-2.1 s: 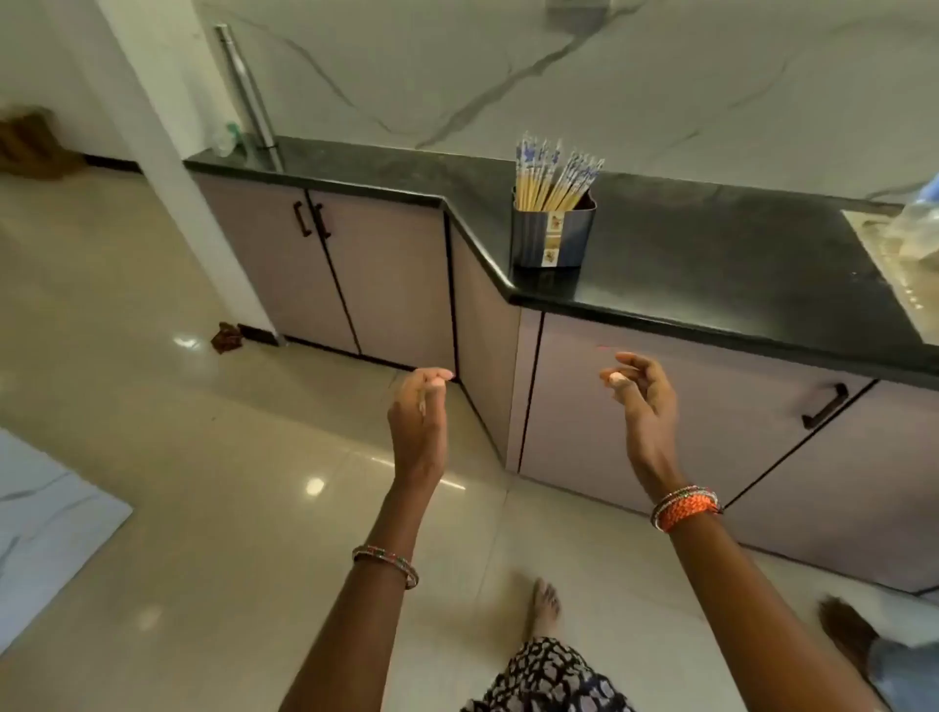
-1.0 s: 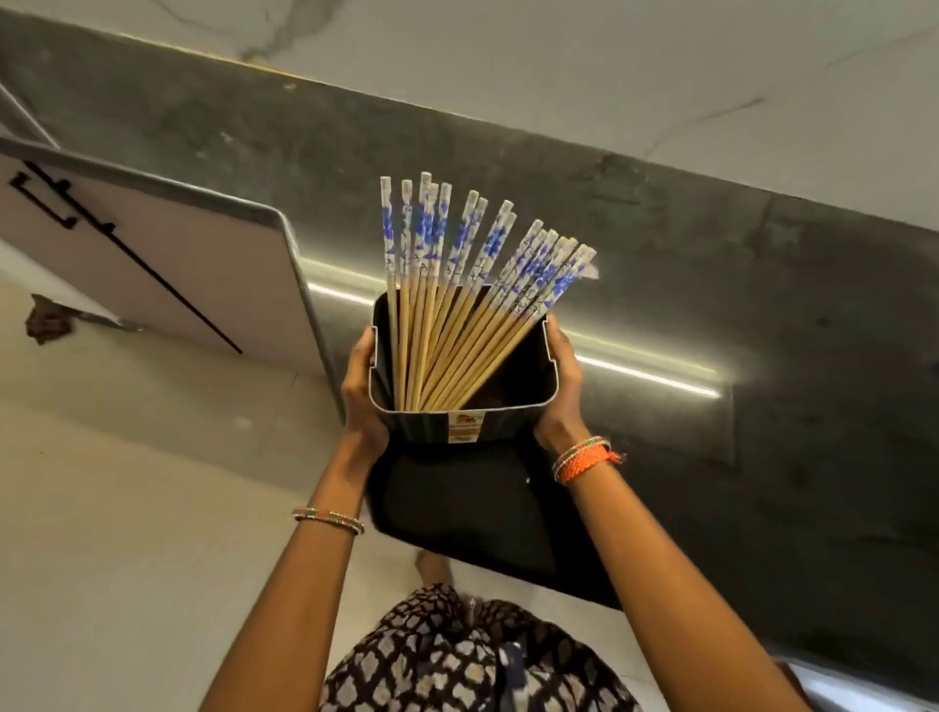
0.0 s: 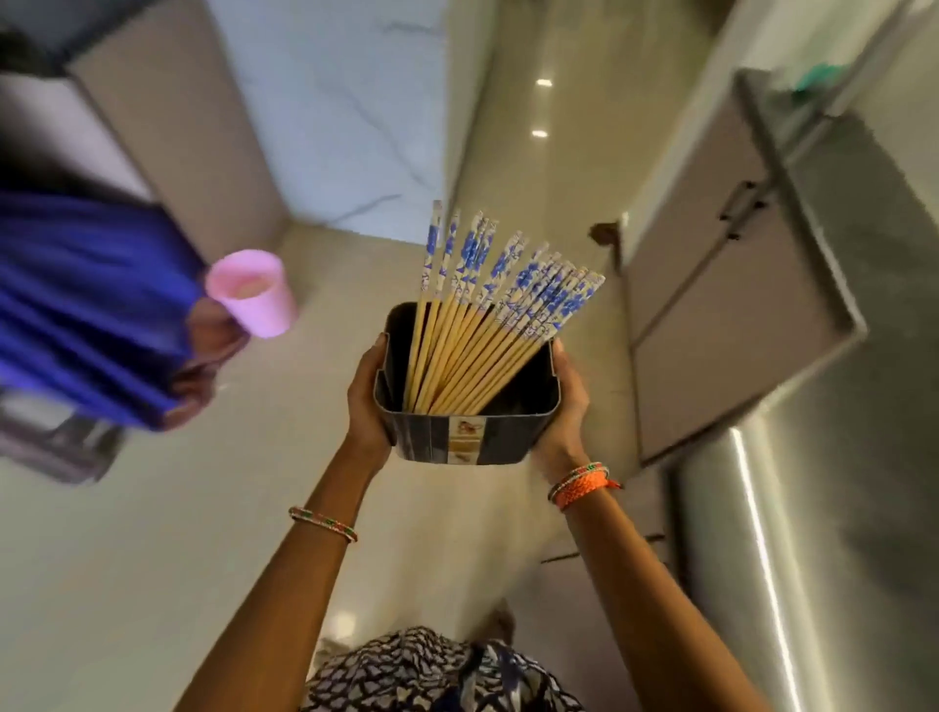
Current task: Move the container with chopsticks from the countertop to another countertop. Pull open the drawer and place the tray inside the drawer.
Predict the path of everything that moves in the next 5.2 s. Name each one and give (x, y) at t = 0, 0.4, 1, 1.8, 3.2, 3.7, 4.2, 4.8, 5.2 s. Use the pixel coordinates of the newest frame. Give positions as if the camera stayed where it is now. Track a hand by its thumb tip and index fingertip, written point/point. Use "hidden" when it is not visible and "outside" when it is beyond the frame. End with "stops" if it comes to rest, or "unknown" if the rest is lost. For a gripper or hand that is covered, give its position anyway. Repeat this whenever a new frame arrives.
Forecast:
dark ribbed chopstick container: (467, 408) outside outside outside outside stops
left hand: (384, 344)/(429, 329) outside outside outside outside outside outside outside outside
right hand: (550, 345)/(510, 343) outside outside outside outside outside outside outside outside

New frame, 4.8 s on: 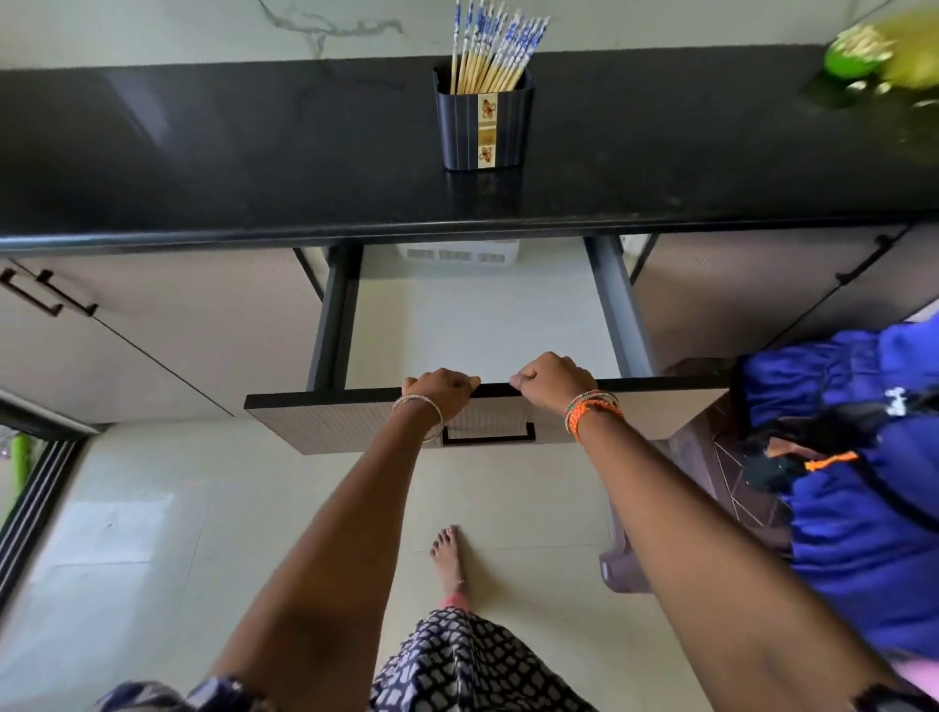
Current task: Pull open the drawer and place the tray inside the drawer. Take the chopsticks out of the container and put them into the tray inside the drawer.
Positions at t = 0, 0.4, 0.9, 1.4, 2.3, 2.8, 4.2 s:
kitchen drawer with black handle: (484, 349) (485, 395) stops
white slotted plastic tray: (458, 251) (458, 251) (458, 251) (451, 257) (487, 413) (484, 419) hidden
left hand: (474, 377)/(472, 401) (477, 433)/(465, 462) (436, 359)/(449, 358) (402, 300)/(417, 295) (419, 448)/(426, 445) (428, 458)/(429, 443) (438, 110)/(444, 103)
right hand: (511, 378)/(520, 399) (519, 436)/(524, 450) (524, 349)/(516, 354) (516, 301)/(500, 303) (553, 438)/(526, 436) (552, 426)/(529, 425) (516, 53)/(519, 66)

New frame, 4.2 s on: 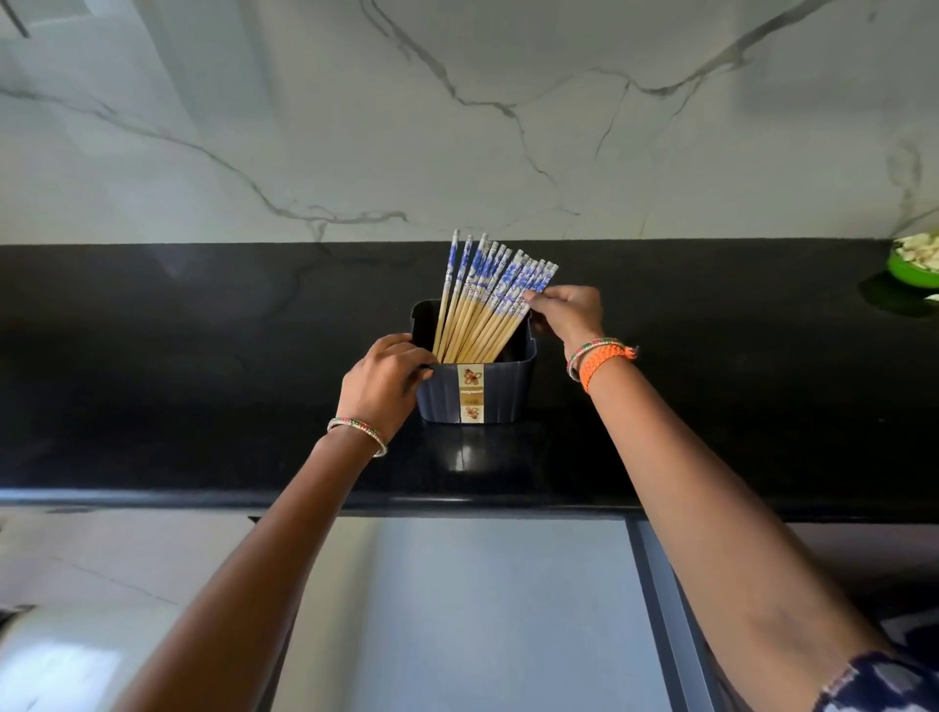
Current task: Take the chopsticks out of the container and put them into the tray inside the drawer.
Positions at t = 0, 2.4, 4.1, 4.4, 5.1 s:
pair of blue-topped wooden chopsticks: (514, 317) outside hidden outside outside
left hand: (421, 372)/(430, 359) outside unknown
right hand: (525, 294)/(528, 307) outside unknown

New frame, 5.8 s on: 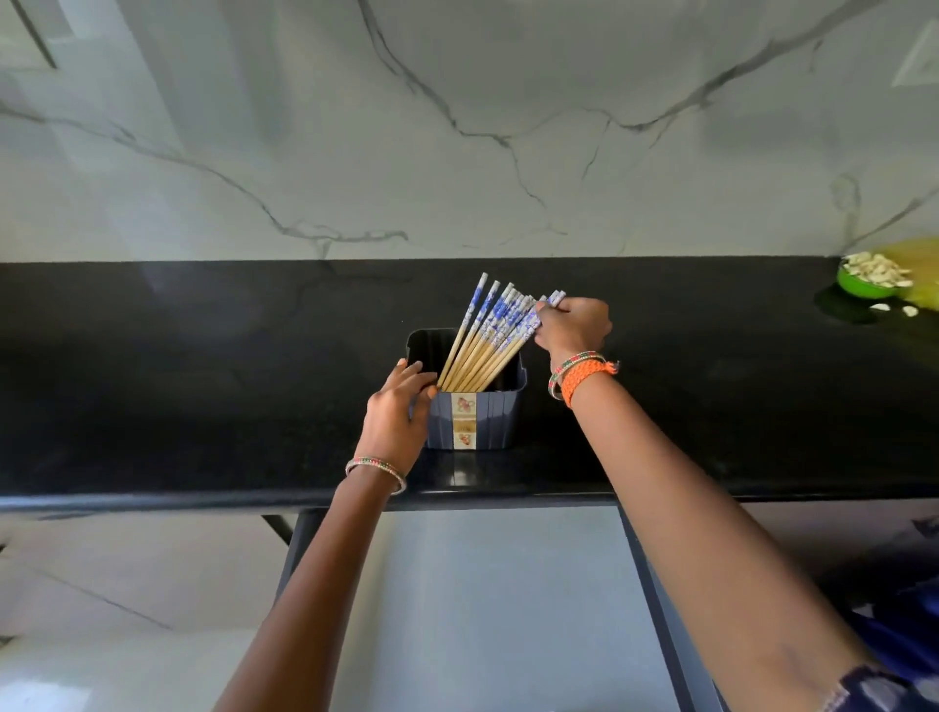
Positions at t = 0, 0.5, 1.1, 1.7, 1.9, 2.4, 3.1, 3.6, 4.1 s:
pair of blue-topped wooden chopsticks: (516, 342) (581, 431) outside outside outside outside hidden hidden hidden
pair of blue-topped wooden chopsticks: hidden hidden hidden hidden hidden hidden (509, 340) (569, 316) (526, 641)
left hand: (427, 389)/(432, 371) (373, 473)/(398, 433) outside outside outside (420, 432)/(424, 404) (433, 384)/(432, 384) (423, 412)/(431, 399) outside/(391, 674)
right hand: (536, 304)/(541, 325) (672, 367)/(675, 378) outside outside outside (563, 383)/(551, 368) (524, 313)/(529, 330) (643, 265)/(639, 268) (606, 624)/(613, 650)

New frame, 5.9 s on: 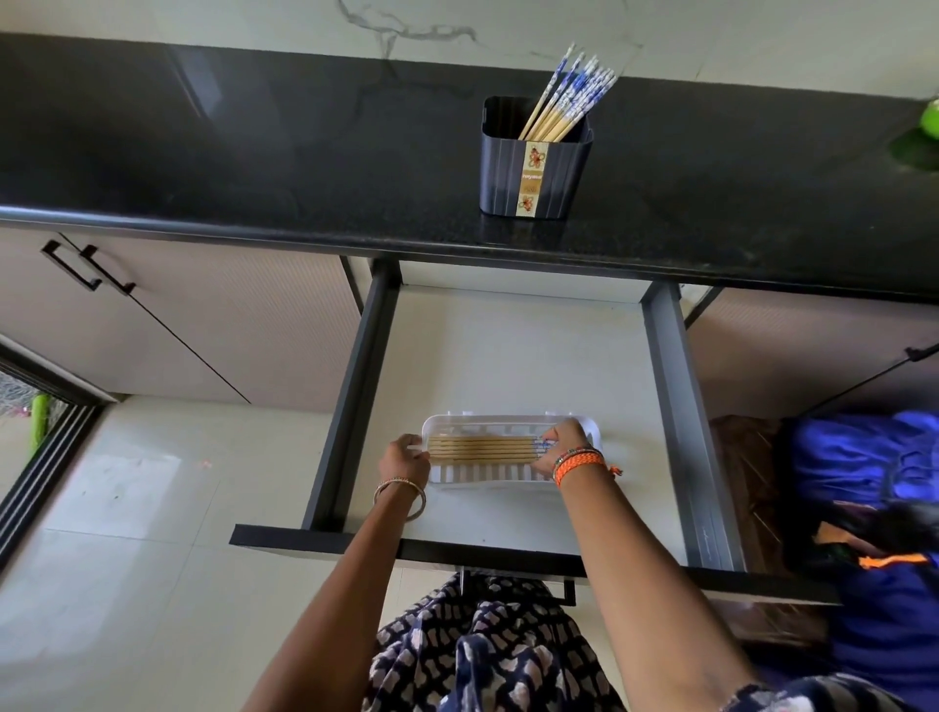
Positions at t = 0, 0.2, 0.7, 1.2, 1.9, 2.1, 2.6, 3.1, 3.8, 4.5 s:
pair of blue-topped wooden chopsticks: hidden hidden hidden (577, 94) (659, 6) (629, 171) (522, 446) (505, 463) (502, 474) hidden
left hand: (424, 458)/(423, 440) (419, 398)/(422, 374) (490, 147)/(490, 112) (486, 143)/(496, 134) (453, 163)/(470, 125) (425, 296)/(449, 267) (421, 433)/(414, 415) (417, 449)/(429, 460) (412, 387)/(421, 361) (501, 137)/(498, 93)
right hand: (555, 431)/(553, 432) (573, 396)/(571, 387) (633, 97)/(628, 93) (604, 69)/(611, 68) outside (733, 166)/(739, 151) (595, 439)/(597, 434) (584, 444)/(579, 446) (584, 354)/(565, 349) (601, 71)/(607, 99)

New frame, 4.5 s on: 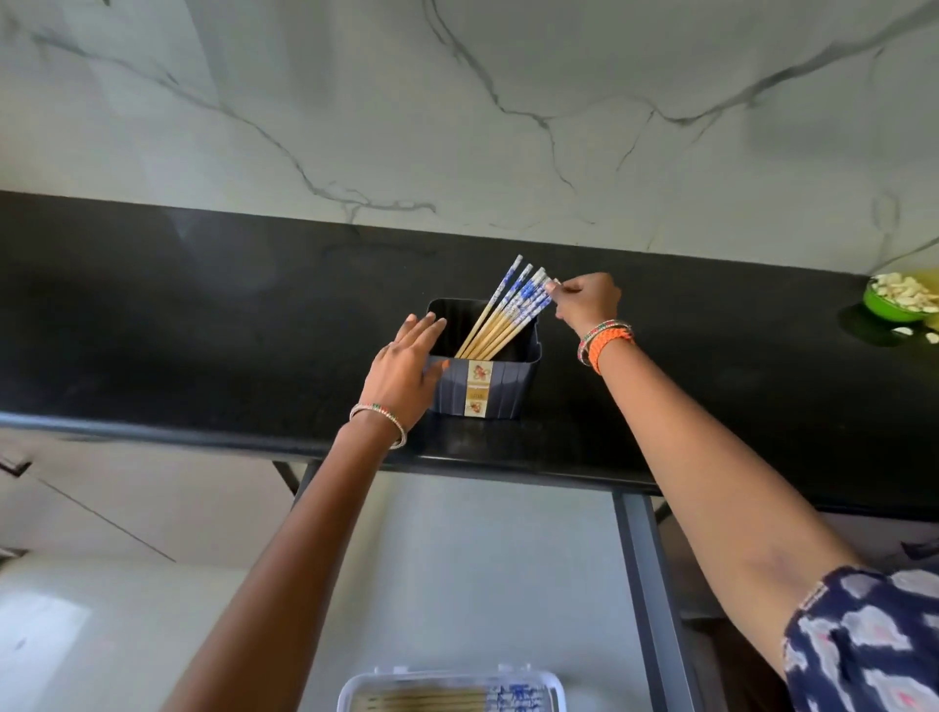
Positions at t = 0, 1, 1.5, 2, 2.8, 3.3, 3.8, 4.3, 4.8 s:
pair of blue-topped wooden chopsticks: (516, 323) (626, 337) (501, 706) outside (465, 711) (443, 710) hidden hidden hidden
pair of blue-topped wooden chopsticks: hidden hidden hidden hidden hidden hidden hidden (522, 326) (573, 298)
left hand: (442, 357)/(439, 312) (453, 412)/(444, 361) (354, 697)/(348, 650) outside/(350, 711) outside outside/(352, 710) (379, 517)/(378, 476) (460, 355)/(467, 332) (456, 360)/(469, 324)
right hand: (549, 285)/(556, 308) (747, 312)/(752, 311) (593, 685)/(598, 672) (551, 711)/(544, 690) (549, 704)/(543, 691) (531, 711)/(511, 701) (525, 505)/(509, 500) (548, 297)/(545, 314) (639, 249)/(623, 261)

